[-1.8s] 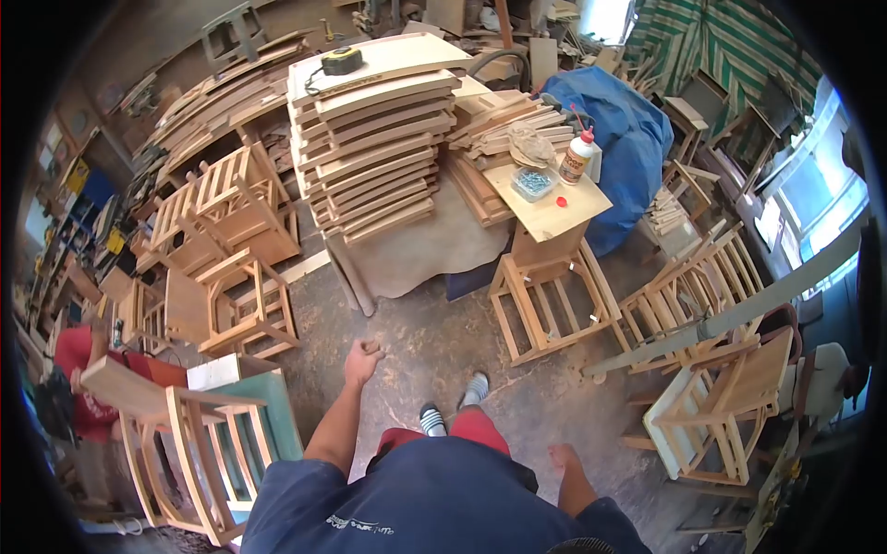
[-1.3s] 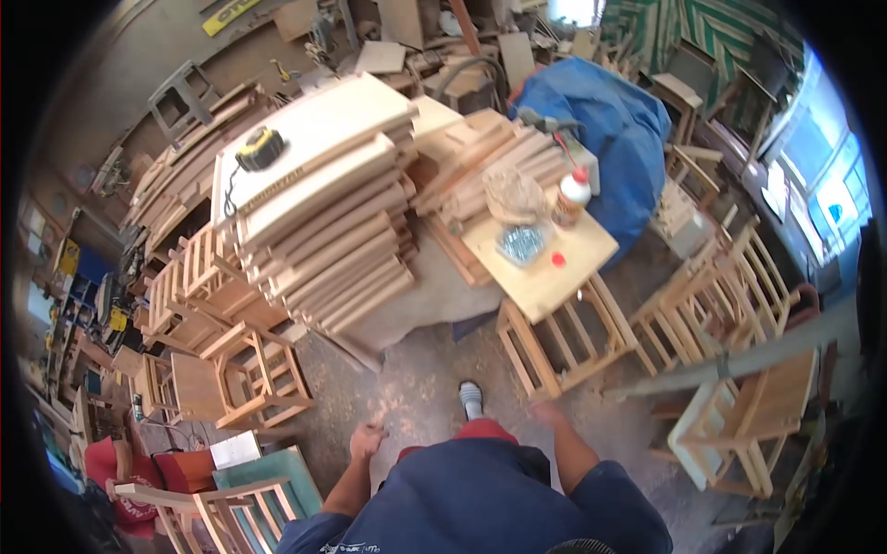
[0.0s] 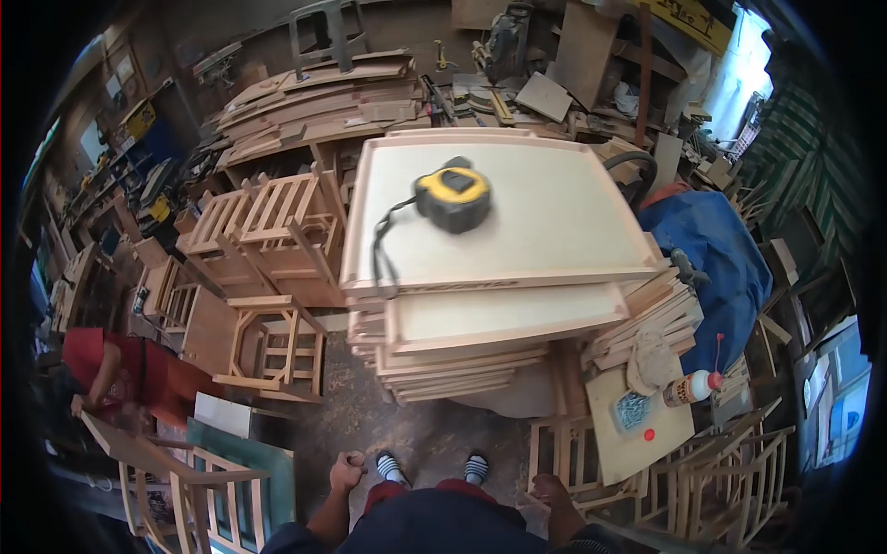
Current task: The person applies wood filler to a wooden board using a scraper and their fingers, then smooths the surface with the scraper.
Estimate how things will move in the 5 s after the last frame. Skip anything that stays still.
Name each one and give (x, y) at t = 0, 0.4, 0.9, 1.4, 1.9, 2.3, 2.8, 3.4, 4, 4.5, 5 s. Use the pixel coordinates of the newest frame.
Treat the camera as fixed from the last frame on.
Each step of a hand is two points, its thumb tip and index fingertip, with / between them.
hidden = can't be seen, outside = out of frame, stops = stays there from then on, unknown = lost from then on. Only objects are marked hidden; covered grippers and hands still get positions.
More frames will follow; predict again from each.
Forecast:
small round cup of wood filler: (355, 458) (317, 438) (294, 380) (303, 310) (311, 259) (323, 251) (336, 221) (371, 189) (389, 166) (414, 130) (437, 124)
left hand: (365, 469)/(350, 456) (322, 446)/(315, 436) (298, 392)/(292, 382) (303, 318)/(300, 310) (307, 266)/(311, 261) (318, 257)/(323, 253) (336, 225)/(335, 224) (371, 192)/(371, 192) (388, 169)/(391, 165) (415, 135)/(416, 128) (435, 129)/(440, 122)
right hand: (531, 484)/(530, 483) (478, 480)/(475, 482) (446, 444)/(445, 446) (417, 446)/(414, 450) (356, 418)/(358, 420) (348, 408)/(352, 415) (345, 350)/(351, 355) (348, 314)/(351, 323) (375, 258)/(374, 276) (420, 204)/(421, 211) (444, 223)/(443, 227)

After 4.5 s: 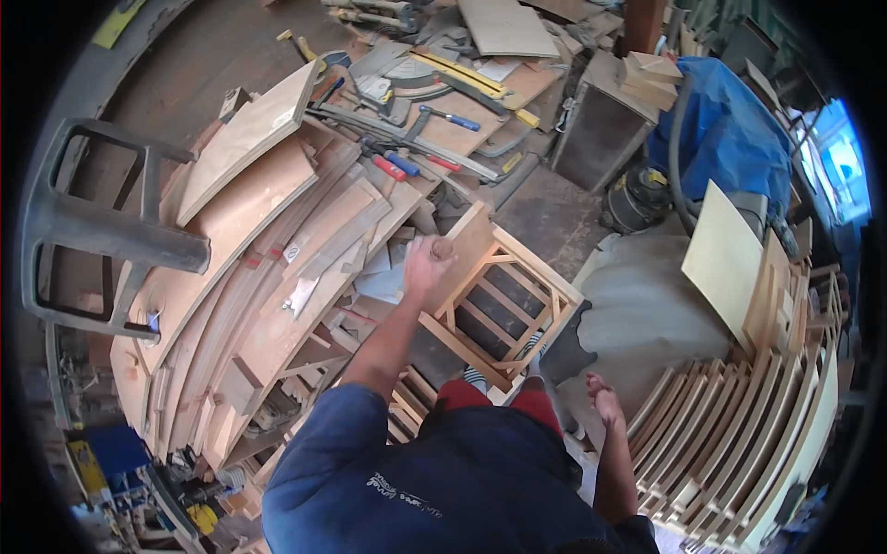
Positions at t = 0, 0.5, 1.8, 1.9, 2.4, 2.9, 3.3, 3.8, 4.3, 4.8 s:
small round cup of wood filler: (441, 249) (452, 198) (442, 202) (440, 205) (442, 204) (441, 205) (441, 206) (440, 206) (445, 195) (443, 195)
flat metal scraper: hidden hidden hidden hidden hidden hidden hidden hidden (559, 167) (567, 197)
left hand: (456, 259)/(440, 240) (459, 211)/(451, 188) (444, 208)/(438, 192) (440, 208)/(437, 195) (447, 209)/(437, 193) (446, 209)/(437, 197) (444, 210)/(437, 198) (444, 211)/(435, 198) (453, 202)/(443, 189) (450, 203)/(444, 185)
right hand: (594, 379)/(586, 375) (574, 330)/(569, 331) (527, 129)/(535, 120) (523, 130)/(532, 120) (520, 125)/(528, 119) (516, 128)/(518, 118) (526, 121)/(538, 119) (533, 120)/(537, 122) (566, 177)/(565, 175) (576, 205)/(576, 205)

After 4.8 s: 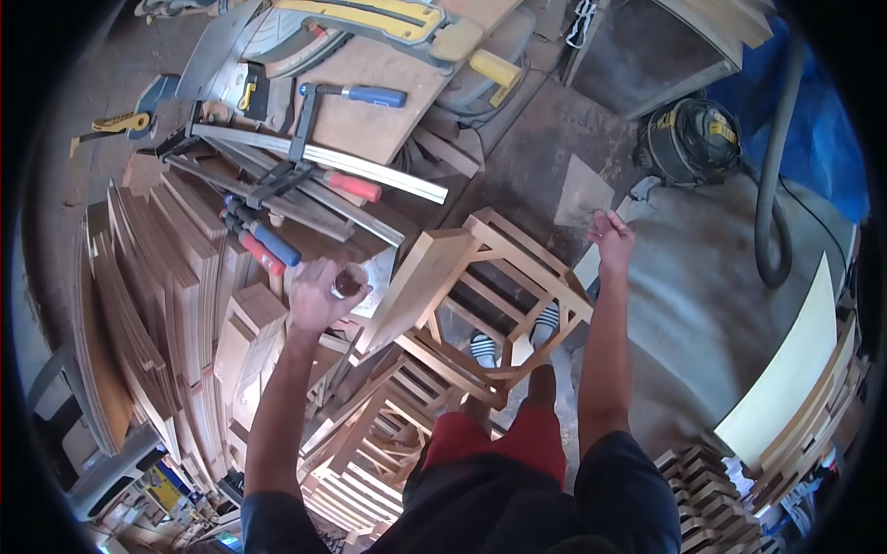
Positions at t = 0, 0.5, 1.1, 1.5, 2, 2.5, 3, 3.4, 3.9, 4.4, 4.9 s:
small round cup of wood filler: (348, 281) (352, 280) (351, 281) (351, 281) (351, 280) (350, 281) (351, 279) (352, 281) (463, 409) outside outside
flat metal scraper: (583, 197) (547, 268) (579, 281) (603, 308) (646, 288) (623, 247) (580, 226) (589, 380) (572, 514) outside outside
left hand: (363, 289)/(346, 263) (365, 288)/(346, 264) (364, 290)/(343, 273) (365, 291)/(342, 276) (365, 290)/(344, 270) (365, 288)/(344, 271) (363, 286)/(341, 265) (365, 294)/(341, 279) (476, 419)/(462, 400) outside outside
right hand: (596, 214)/(597, 211) (550, 290)/(549, 288) (619, 312)/(620, 302) (641, 341)/(642, 336) (638, 320)/(642, 314) (632, 284)/(630, 279) (588, 237)/(586, 227) (566, 302)/(566, 292) outside outside outside

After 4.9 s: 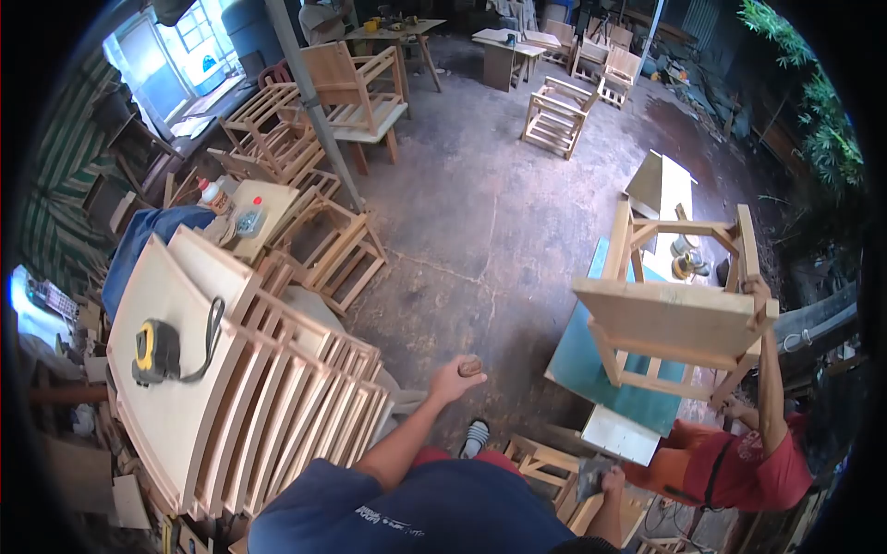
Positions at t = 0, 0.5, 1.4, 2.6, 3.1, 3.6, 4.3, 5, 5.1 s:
small round cup of wood filler: (470, 368) (433, 273) (405, 130) (454, 48) (474, 38) (498, 33) stops
flat metal scraper: (593, 478) (589, 356) (557, 195) (534, 79) (531, 44) (527, 45) stops
teal and black orbital sander: (510, 40) (510, 40) (510, 40) (510, 40) (510, 40) (510, 40) (511, 40) (536, 56) (535, 58)
left hand: (484, 376)/(471, 364) (446, 273)/(435, 274) (412, 128)/(408, 131) (459, 47)/(455, 48) (479, 37)/(474, 38) (502, 33)/(498, 32) (500, 37)/(495, 33) (525, 46)/(525, 44) (525, 46)/(524, 44)
right hand: (602, 472)/(605, 471) (578, 372)/(578, 373) (560, 184)/(562, 189) (540, 75)/(541, 80) (535, 42)/(536, 44) (531, 45)/(531, 46) (509, 32)/(511, 30) (535, 45)/(542, 46) (535, 47)/(542, 48)

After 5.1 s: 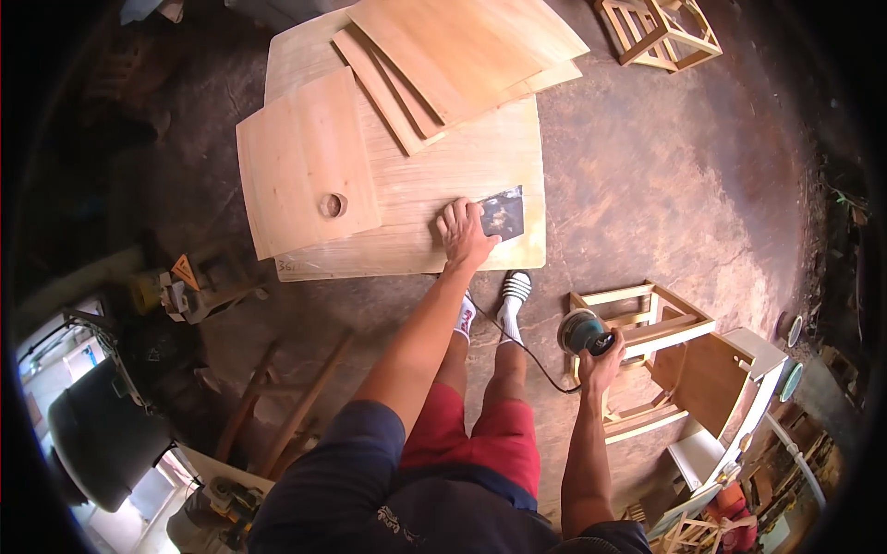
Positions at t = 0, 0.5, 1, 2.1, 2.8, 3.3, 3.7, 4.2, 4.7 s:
flat metal scraper: (500, 215) (531, 214) (546, 229) (378, 329) (477, 245) (482, 241) (488, 232) (487, 227) (473, 232)
teal and black orbital sander: (585, 334) (574, 322) (580, 321) (571, 304) (580, 291) (564, 255) (558, 251) (561, 251) (513, 207)
left hand: (497, 240)/(479, 209) (505, 226)/(499, 225) (507, 257)/(508, 274) (421, 315)/(434, 328) (473, 244)/(451, 227) (490, 264)/(467, 239) (480, 252)/(477, 220) (496, 248)/(470, 219) (492, 252)/(465, 218)
right hand: (590, 352)/(615, 329) (583, 343)/(609, 318) (589, 340)/(613, 313) (583, 322)/(598, 286) (588, 312)/(609, 276) (575, 278)/(594, 240) (568, 274)/(580, 235) (570, 271)/(580, 234) (522, 224)/(507, 194)

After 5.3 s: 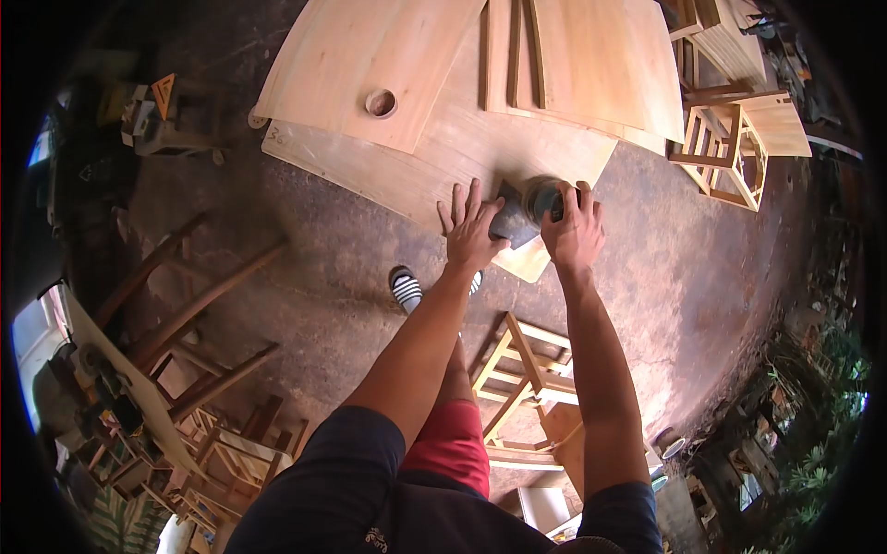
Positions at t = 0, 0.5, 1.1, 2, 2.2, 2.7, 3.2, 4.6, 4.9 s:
teal and black orbital sander: (549, 202) (552, 221) (558, 213) (549, 229) (552, 229) (538, 196) (524, 167) (516, 183) (527, 194)
right hand: (555, 215)/(561, 187) (559, 233)/(567, 206) (564, 224)/(574, 198) (554, 244)/(560, 217) (559, 242)/(566, 217) (545, 209)/(552, 182) (527, 178)/(528, 148) (514, 195)/(520, 161) (532, 207)/(536, 175)

